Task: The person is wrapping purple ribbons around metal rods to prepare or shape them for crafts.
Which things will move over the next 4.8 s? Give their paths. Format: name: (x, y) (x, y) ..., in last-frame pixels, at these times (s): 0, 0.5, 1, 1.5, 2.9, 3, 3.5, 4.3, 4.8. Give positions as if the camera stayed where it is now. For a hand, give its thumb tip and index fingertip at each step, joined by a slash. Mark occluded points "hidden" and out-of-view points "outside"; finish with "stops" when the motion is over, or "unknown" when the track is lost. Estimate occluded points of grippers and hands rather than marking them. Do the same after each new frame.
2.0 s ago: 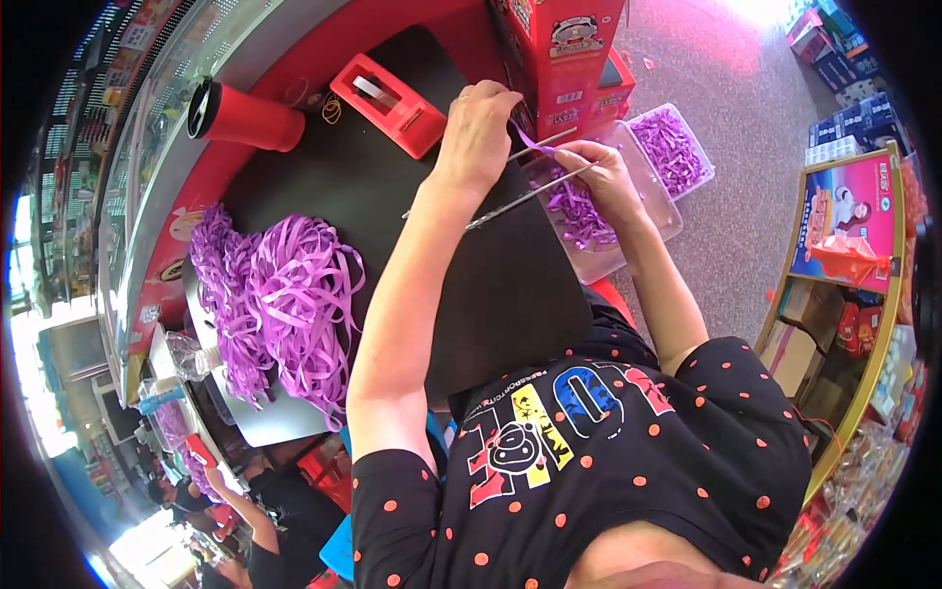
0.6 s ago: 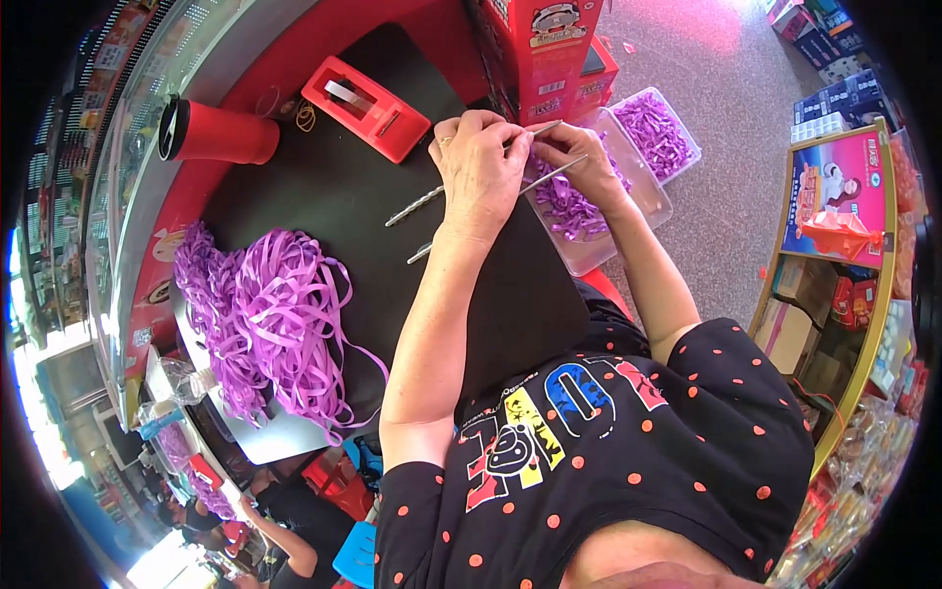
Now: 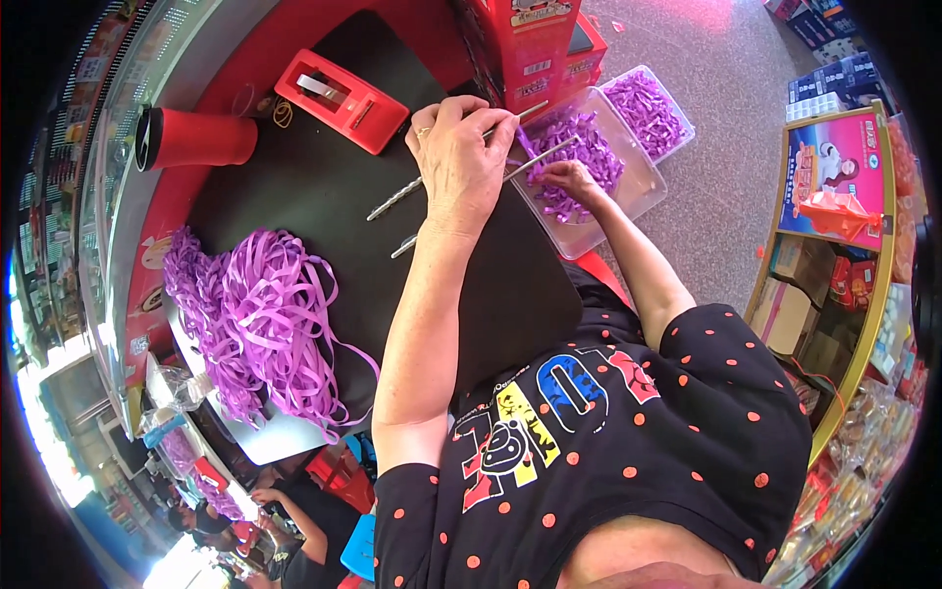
purple ribbon strip: (527, 147) (523, 164) (524, 151) (519, 159) (566, 222) (567, 221) (607, 236) (475, 81) (538, 133)
right hand: (539, 178)/(536, 177) (537, 188)/(529, 193) (542, 170)/(532, 165) (526, 179)/(526, 181) (620, 340)/(619, 329) (623, 340)/(621, 324) (711, 381)/(704, 368) outside (498, 98)/(482, 84)

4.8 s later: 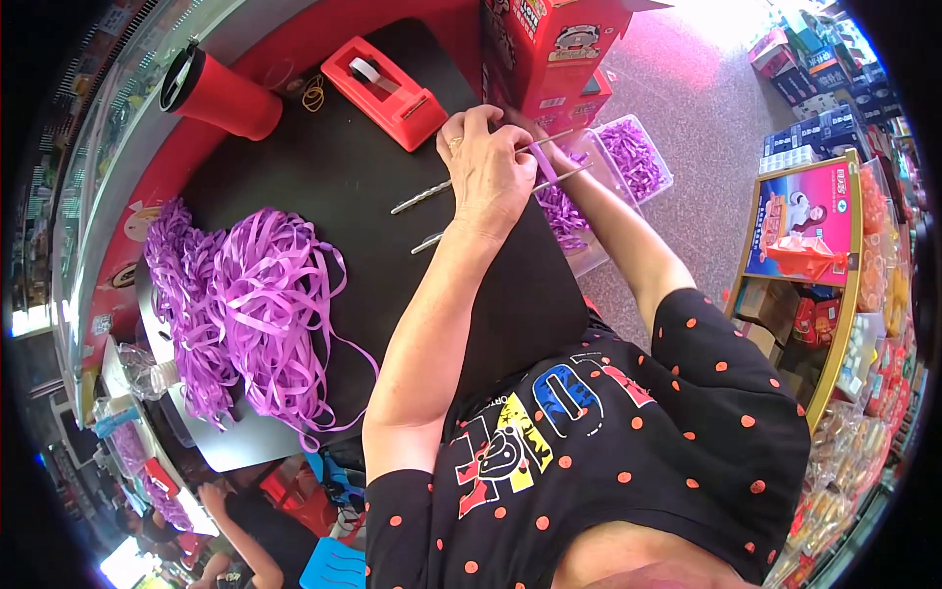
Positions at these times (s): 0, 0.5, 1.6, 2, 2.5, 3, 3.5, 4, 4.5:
purple ribbon strip: (543, 162) (553, 206) (520, 133) (538, 160) (540, 169) (537, 165) (537, 162) stops
small piece of clear tape: hidden hidden hidden hidden hidden hidden hidden (387, 76) (412, 82)
left hand: (519, 155)/(527, 142) (512, 153)/(520, 142) (502, 145)/(498, 123) (475, 129)/(489, 126) (574, 228)/(587, 224) (541, 177)/(579, 168) (534, 186)/(558, 177) (541, 182)/(564, 172) (539, 181)/(568, 173)
right hand: (505, 127)/(492, 112) (607, 264)/(594, 238) (533, 48)/(500, 42) (553, 131)/(529, 123) (577, 189)/(565, 180) (572, 160)/(560, 150) (551, 121)/(545, 104) (395, 72)/(406, 82) (419, 75)/(430, 85)

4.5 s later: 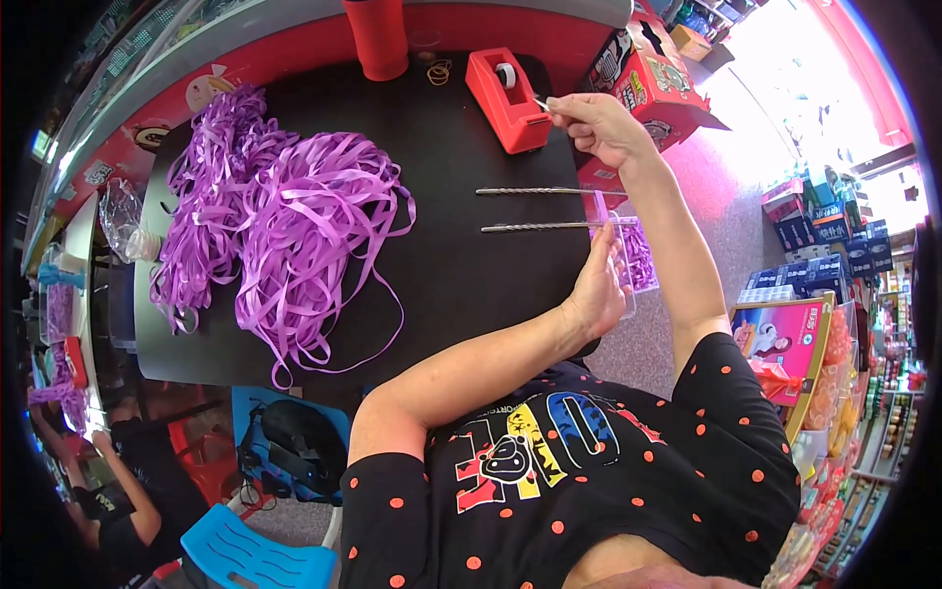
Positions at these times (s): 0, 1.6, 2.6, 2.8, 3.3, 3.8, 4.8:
small piece of clear tape: (542, 105) (627, 263) hidden hidden hidden hidden hidden
left hand: (603, 220)/(610, 231) (628, 261)/(608, 225) (631, 262)/(604, 227) (632, 264)/(601, 227) (632, 265)/(599, 228) (630, 269)/(594, 233) (628, 270)/(591, 236)
right hand: (551, 103)/(552, 114) (633, 264)/(627, 260) (604, 208)/(603, 211) (599, 207)/(601, 209) (600, 211)/(608, 210) (592, 217)/(577, 209) (594, 216)/(575, 214)

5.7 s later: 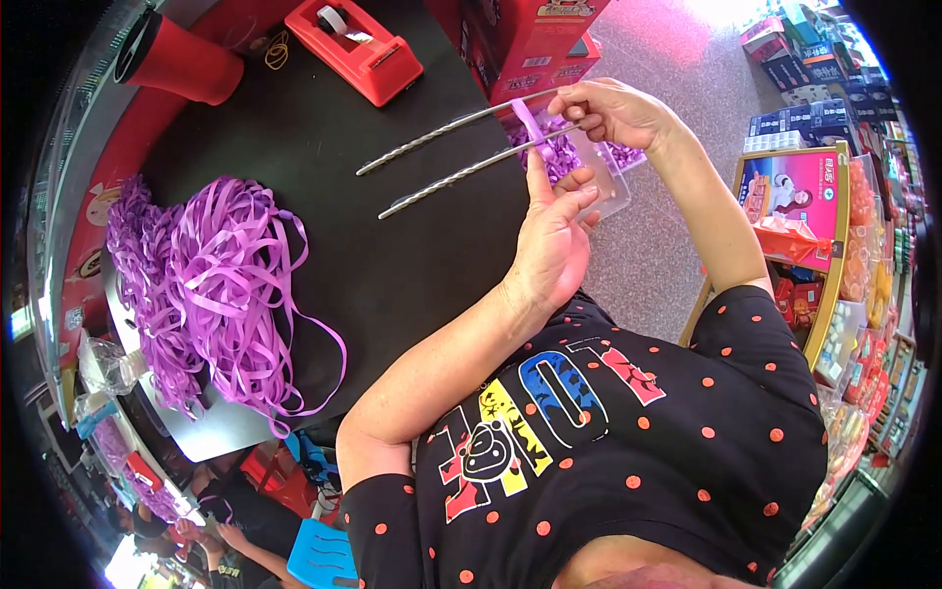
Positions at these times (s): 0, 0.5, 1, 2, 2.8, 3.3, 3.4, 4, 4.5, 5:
purple ribbon strip: (530, 124) (526, 126) (533, 129) (532, 121) (546, 110) hidden hidden hidden hidden hidden
left hand: (586, 193)/(536, 143) (584, 193)/(535, 144) (587, 192)/(536, 144) (590, 190)/(540, 144) (463, 292)/(483, 215) (224, 319)/(227, 313) (231, 298)/(236, 298) (329, 367)/(313, 359) (217, 296)/(199, 285) (215, 290)/(202, 281)
right hand: (563, 97)/(551, 110) (532, 120)/(522, 124) (520, 127)/(513, 140) (558, 127)/(542, 122) (536, 99)/(526, 91) (591, 100)/(587, 93) (595, 102)/(590, 91) (550, 114)/(536, 103) (268, 235)/(256, 225) (256, 214)/(242, 210)

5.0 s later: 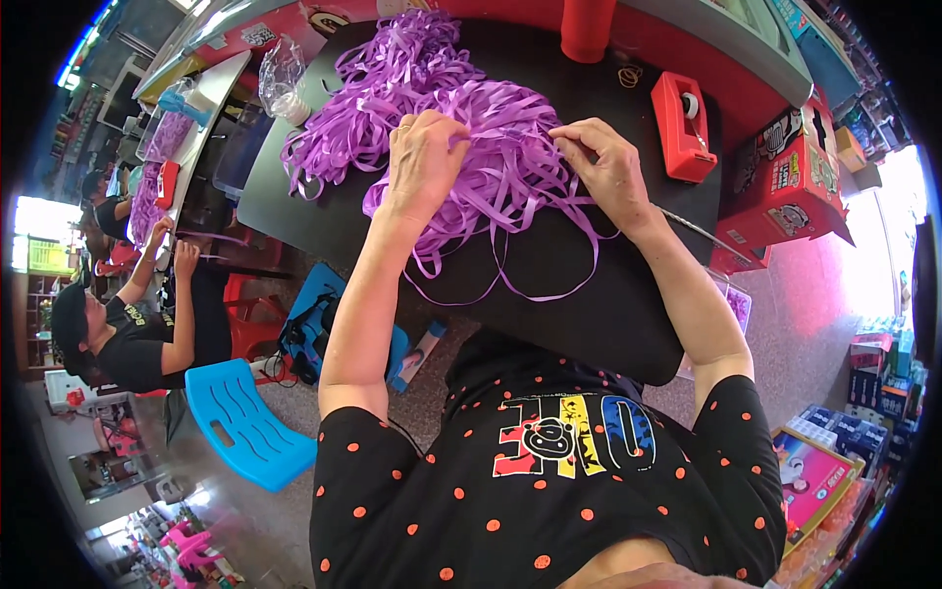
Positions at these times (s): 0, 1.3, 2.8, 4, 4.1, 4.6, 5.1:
purple ribbon strip: (509, 134) (582, 279) (766, 283) (721, 258) (722, 258) (712, 257) (701, 262)
left hand: (463, 143)/(463, 128) (494, 195)/(512, 176) (786, 273)/(777, 278) (727, 251)/(731, 246) (724, 251)/(726, 245) (721, 250)/(720, 242) (722, 250)/(719, 241)
right hand: (565, 144)/(559, 132) (601, 296)/(593, 281) (791, 295)/(783, 284) (715, 264)/(704, 259) (716, 265)/(705, 258) (715, 256)/(716, 243) (697, 258)/(699, 250)

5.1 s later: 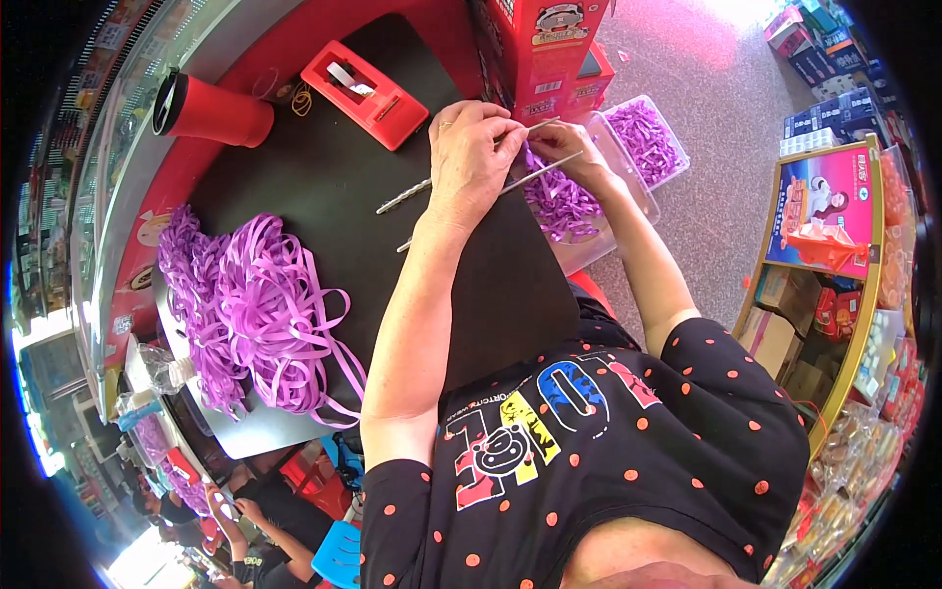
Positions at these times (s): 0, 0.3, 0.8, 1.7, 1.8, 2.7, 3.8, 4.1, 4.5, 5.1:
purple ribbon strip: (528, 155) (533, 158) (530, 172) (525, 168) (527, 171) (561, 216) (616, 170) (499, 75) (500, 88) (540, 151)
right hand: (530, 146)/(526, 136) (543, 166)/(540, 163) (533, 191)/(527, 196) (529, 186)/(531, 185) (525, 197)/(529, 194) (600, 300)/(600, 293) (814, 268)/(733, 103) outside outside (547, 172)/(538, 160)

